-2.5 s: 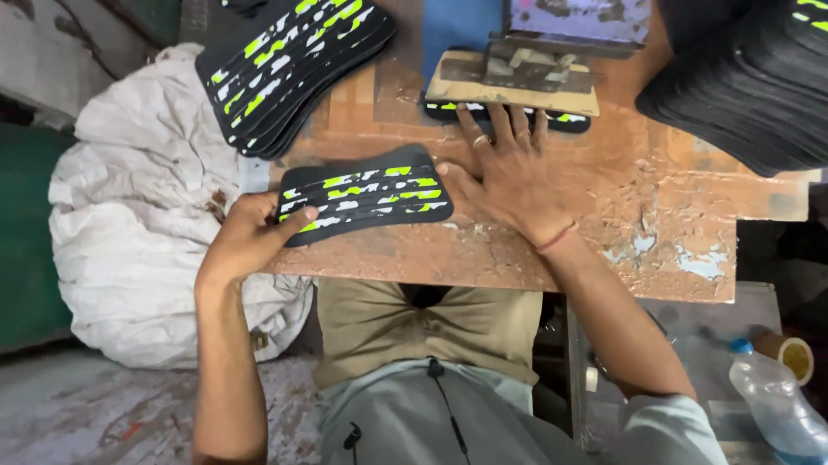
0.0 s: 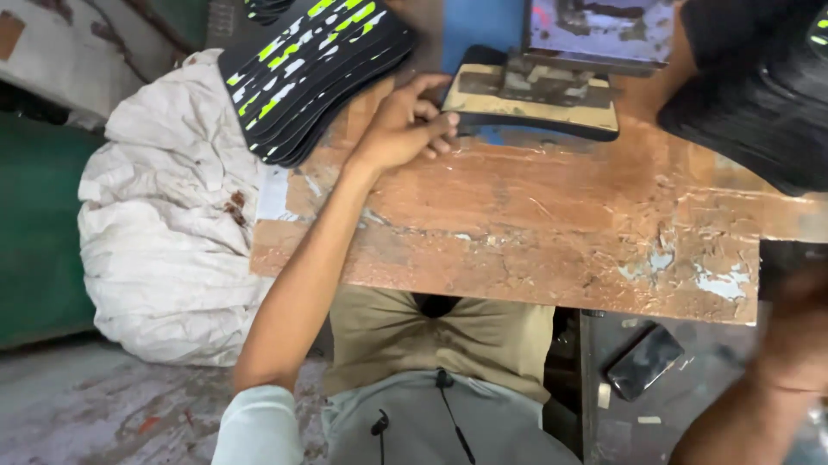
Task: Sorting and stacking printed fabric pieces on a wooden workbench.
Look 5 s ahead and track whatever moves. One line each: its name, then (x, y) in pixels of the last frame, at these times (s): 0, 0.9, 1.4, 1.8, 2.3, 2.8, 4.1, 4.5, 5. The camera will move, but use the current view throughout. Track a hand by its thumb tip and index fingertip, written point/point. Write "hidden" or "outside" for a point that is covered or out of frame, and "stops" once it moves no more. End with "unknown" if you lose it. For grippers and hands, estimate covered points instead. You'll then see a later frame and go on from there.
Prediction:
black printed fabric piece: (530, 123) (356, 241) (385, 213) (387, 215) (292, 63) (305, 63) stops
black printed fabric piece: hidden (528, 206) (523, 126) (524, 129) (518, 128) (518, 128) (518, 128) (524, 131) (385, 213)
black printed fabric piece: hidden (716, 234) (716, 234) (716, 234) (716, 234) (716, 234) (556, 205) (551, 206) (526, 119)
left hand: (456, 120)/(451, 84) (309, 250)/(298, 255) (340, 218)/(339, 219) (344, 217)/(343, 215) (259, 102)/(239, 76) (496, 388)/(522, 328) (442, 128)/(412, 80) (451, 143)/(452, 108) (336, 228)/(331, 229)
right hand: (784, 272)/(776, 263) (462, 278)/(485, 216) (453, 185)/(475, 126) (446, 174)/(468, 127) (482, 257)/(491, 212) (554, 259)/(568, 240) (516, 245)/(531, 219) (488, 267)/(509, 216) (450, 174)/(480, 111)

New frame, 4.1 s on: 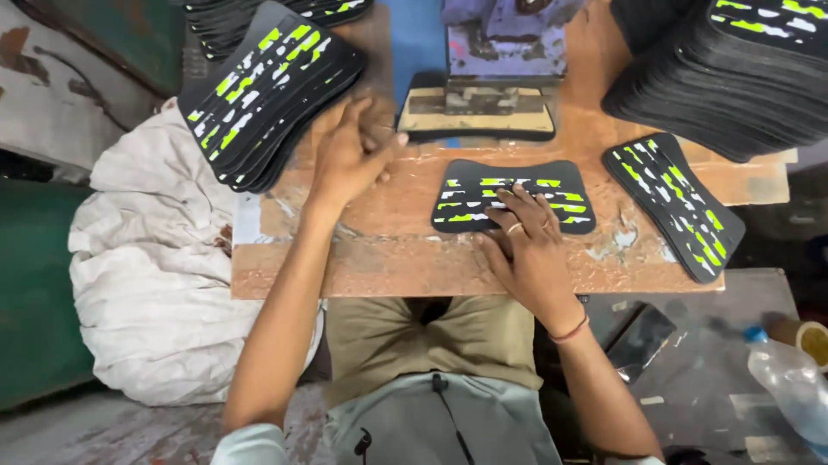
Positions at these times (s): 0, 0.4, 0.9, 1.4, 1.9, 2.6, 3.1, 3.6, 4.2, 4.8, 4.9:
black printed fabric piece: (475, 132) (477, 133) (354, 224) (349, 225) (347, 229) (241, 100) stops
black printed fabric piece: (514, 198) (509, 199) (477, 122) (474, 134) (474, 134) (474, 134) (474, 134) (483, 127) (355, 251) (351, 237) (350, 242)
black printed fabric piece: (675, 204) (675, 204) (675, 204) (675, 204) (675, 204) (663, 207) (522, 213) (514, 204) (480, 133) (468, 138) (468, 138)
left hand: (400, 140)/(366, 100) (412, 152)/(410, 120) (312, 245)/(308, 247) (313, 246)/(314, 243) (310, 245)/(310, 242) (241, 176)/(203, 150) (353, 190)/(331, 152) (414, 130)/(404, 95) (309, 251)/(300, 256) (306, 244)/(312, 231) (304, 243)/(310, 232)
right hand: (482, 240)/(492, 213) (458, 263)/(471, 213) (412, 181)/(431, 119) (441, 237)/(449, 185) (459, 265)/(465, 221) (639, 205)/(639, 206) (482, 249)/(490, 227) (476, 246)/(482, 221) (423, 198)/(437, 141) (445, 243)/(453, 191) (451, 258)/(459, 209)

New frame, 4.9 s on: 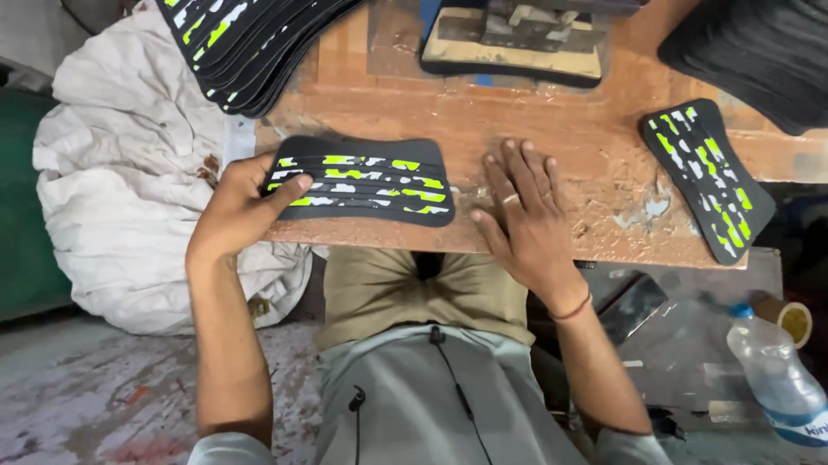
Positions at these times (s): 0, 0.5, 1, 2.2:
black printed fabric piece: (361, 181) (329, 113) outside outside
black printed fabric piece: (511, 72) (511, 72) (511, 72) (477, 92)
black printed fabric piece: (708, 178) (708, 178) (606, 192) (541, 171)
left hand: (308, 177)/(315, 165) (264, 133)/(260, 118) (219, 74)/(155, 32) (391, 119)/(403, 91)
right hand: (475, 210)/(491, 154) (569, 195)/(611, 154) (577, 213)/(589, 182) (478, 240)/(503, 179)

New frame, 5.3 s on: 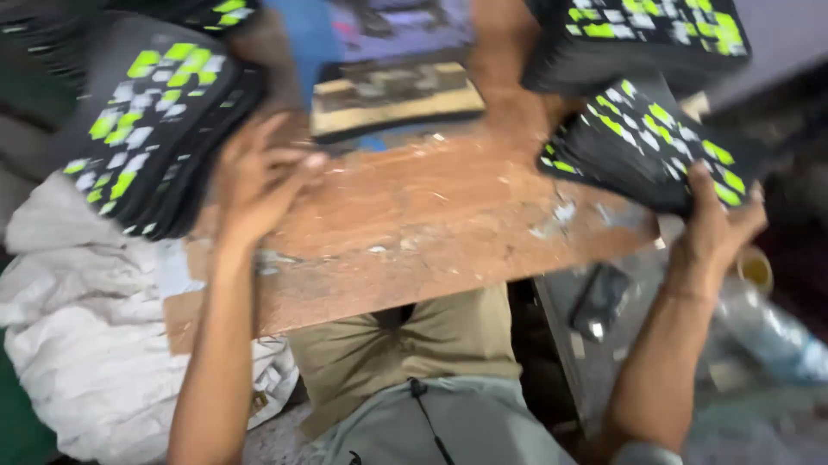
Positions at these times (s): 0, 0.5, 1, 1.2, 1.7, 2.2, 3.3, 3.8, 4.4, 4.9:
black printed fabric piece: (399, 125) (400, 110) (349, 233) (217, 156) (147, 87) (181, 101) (148, 125) stops
black printed fabric piece: (666, 139) hidden hidden hidden (442, 192) (405, 155) (377, 124) stops
black printed fabric piece: hidden hidden hidden hidden hidden (614, 154) (614, 154) (525, 166) (463, 175) (419, 201)
bundle of black printed fabric pieces: (647, 152) hidden hidden hidden hidden (602, 160) stops
left hand: (317, 163)/(286, 117) (346, 130)/(340, 118) (306, 241)/(294, 226) (191, 195)/(170, 174) (198, 155)/(69, 71) (209, 178)/(123, 94) (290, 228)/(279, 218) (284, 231)/(277, 222) (281, 238)/(274, 229) (311, 147)/(270, 109)

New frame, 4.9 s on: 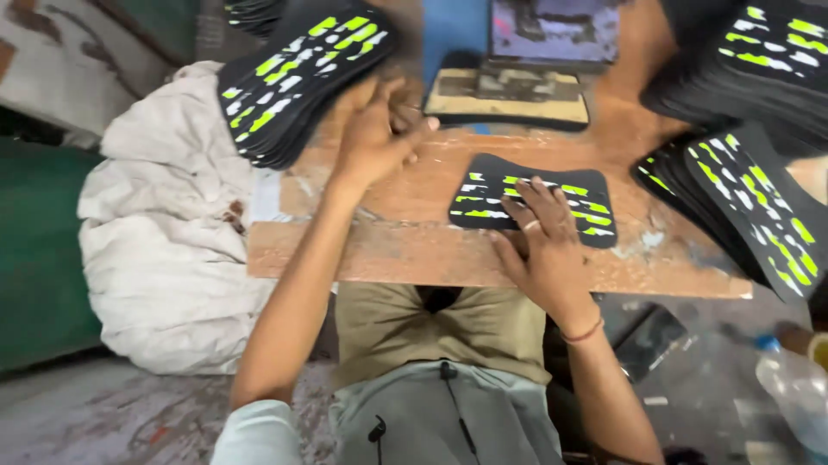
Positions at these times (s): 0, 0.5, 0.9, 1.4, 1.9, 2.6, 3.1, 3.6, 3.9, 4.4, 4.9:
black printed fabric piece: (507, 120) (474, 129) (374, 203) (372, 201) (367, 198) (302, 65) stops
black printed fabric piece: (533, 203) (532, 199) (516, 117) (506, 121) (506, 121) (506, 121) (506, 121) (514, 109) (387, 177) (375, 192) (367, 194)
black printed fabric piece: (763, 209) (763, 209) (763, 209) (763, 209) (763, 209) (766, 186) (524, 199) (522, 191) (527, 196) (508, 113) (499, 113)
left hand: (431, 127)/(401, 82) (408, 160)/(410, 128) (328, 219)/(327, 220) (327, 221)/(325, 222) (324, 215)/(321, 216) (344, 177)/(339, 145) (383, 167)/(366, 125) (445, 110)/(434, 75) (339, 219)/(345, 195) (325, 217)/(319, 223) (323, 216)/(320, 220)
right hand: (495, 233)/(508, 198) (462, 276)/(486, 217) (442, 174)/(467, 114) (468, 227)/(481, 174) (487, 261)/(501, 216) (757, 205)/(771, 187) (494, 233)/(507, 201) (487, 230)/(498, 199) (456, 275)/(482, 210) (433, 170)/(460, 112) (474, 247)/(486, 198)

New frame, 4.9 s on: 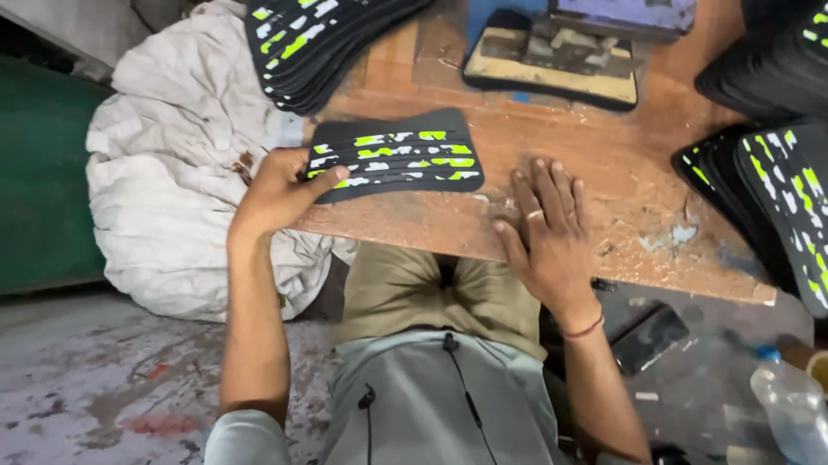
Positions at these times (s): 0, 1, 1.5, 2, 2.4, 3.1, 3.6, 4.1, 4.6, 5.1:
black printed fabric piece: (393, 156) outside outside outside outside outside hidden hidden hidden hidden
black printed fabric piece: (549, 92) (549, 92) (549, 92) (563, 70) (408, 146) (395, 156) outside outside stops
black printed fabric piece: (792, 207) (642, 185) (566, 174) (573, 170) (574, 171) (553, 73) (545, 79) stops
left hand: (345, 174)/(340, 179) (397, 140)/(391, 104) (403, 128)/(393, 96) (479, 65)/(479, 32) (342, 182)/(353, 149) (344, 168)/(340, 168) (281, 1)/outside (320, 115)/(290, 74) (503, 295)/(525, 249) (535, 313)/(547, 289)

